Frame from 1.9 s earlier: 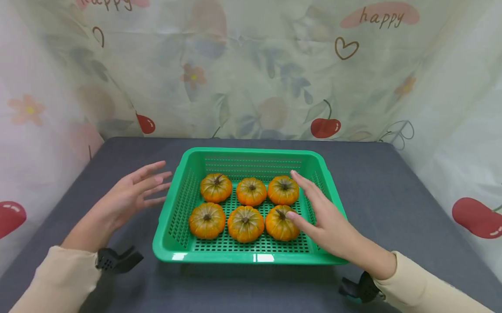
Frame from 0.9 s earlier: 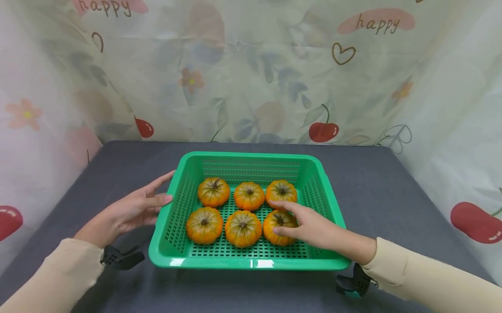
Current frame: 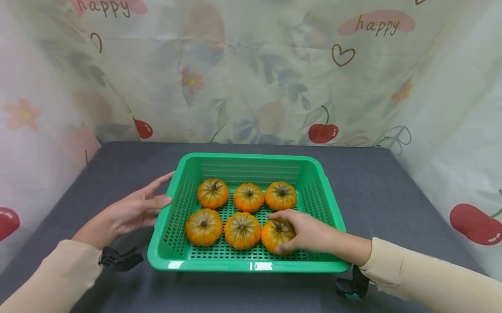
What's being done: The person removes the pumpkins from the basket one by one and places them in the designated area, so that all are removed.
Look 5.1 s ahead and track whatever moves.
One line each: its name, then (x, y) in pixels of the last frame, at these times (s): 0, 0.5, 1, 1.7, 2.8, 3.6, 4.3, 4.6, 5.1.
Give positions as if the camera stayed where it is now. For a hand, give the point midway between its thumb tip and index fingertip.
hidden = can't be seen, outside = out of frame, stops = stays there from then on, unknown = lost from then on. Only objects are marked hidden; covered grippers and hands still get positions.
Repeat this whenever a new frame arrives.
small orange pumpkin: (278, 237) (279, 238) (278, 238) (279, 238) (316, 192) (359, 159) (351, 182) (346, 190) (344, 192)
right hand: (270, 229) (271, 232) (271, 232) (271, 233) (307, 188) (352, 153) (343, 174) (337, 182) (335, 183)

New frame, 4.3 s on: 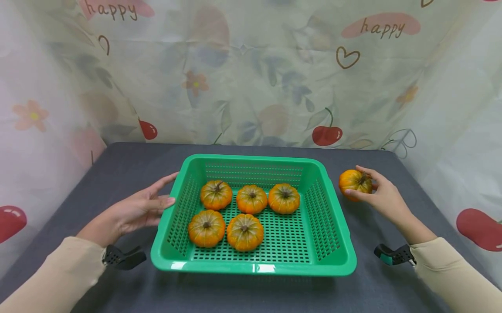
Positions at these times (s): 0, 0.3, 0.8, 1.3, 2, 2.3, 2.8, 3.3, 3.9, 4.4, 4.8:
small orange pumpkin: (355, 184) (350, 193) stops
right hand: (347, 177) (341, 185) (339, 186) (338, 185) (338, 185) (339, 185) (338, 184) (339, 183) (349, 166) (332, 148) (301, 151)

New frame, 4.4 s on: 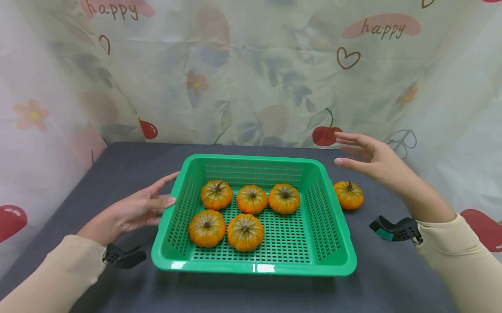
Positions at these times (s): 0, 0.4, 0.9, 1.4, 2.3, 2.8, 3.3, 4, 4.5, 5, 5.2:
small orange pumpkin: (246, 233) (246, 233) (246, 233) (246, 233) (245, 233) (246, 240) (246, 243) (248, 244) (244, 234) (243, 222) (249, 217)
right hand: (332, 148) (302, 151) (265, 176) (244, 204) (239, 225) (243, 234) (244, 240) (245, 240) (241, 230) (242, 217) (248, 213)

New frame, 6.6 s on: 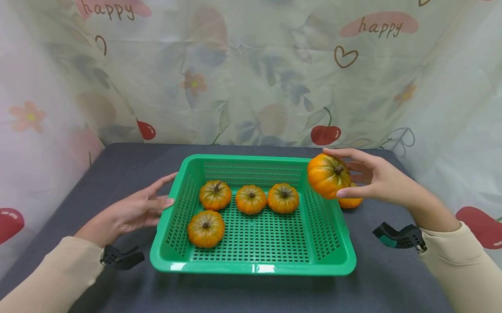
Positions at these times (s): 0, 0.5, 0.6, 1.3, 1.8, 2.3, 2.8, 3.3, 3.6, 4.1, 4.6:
small orange pumpkin: (329, 176) (358, 173) (363, 174) (384, 180) (391, 186) (387, 192) (380, 196) stops
right hand: (328, 173) (356, 171) (360, 171) (378, 176) (384, 180) (379, 185) (371, 188) stops

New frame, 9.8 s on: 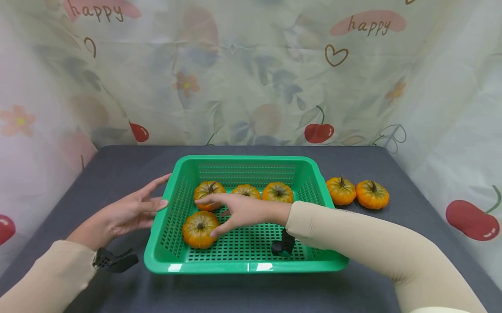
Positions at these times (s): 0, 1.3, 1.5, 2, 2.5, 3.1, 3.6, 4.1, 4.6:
small orange pumpkin: (201, 230) (201, 240) (201, 242) (204, 239) (203, 225) (206, 203) (220, 184) (245, 175) (273, 171)
right hand: (204, 215) (202, 234) (203, 237) (203, 234) (202, 221) (206, 200) (219, 182) (244, 173) (271, 169)

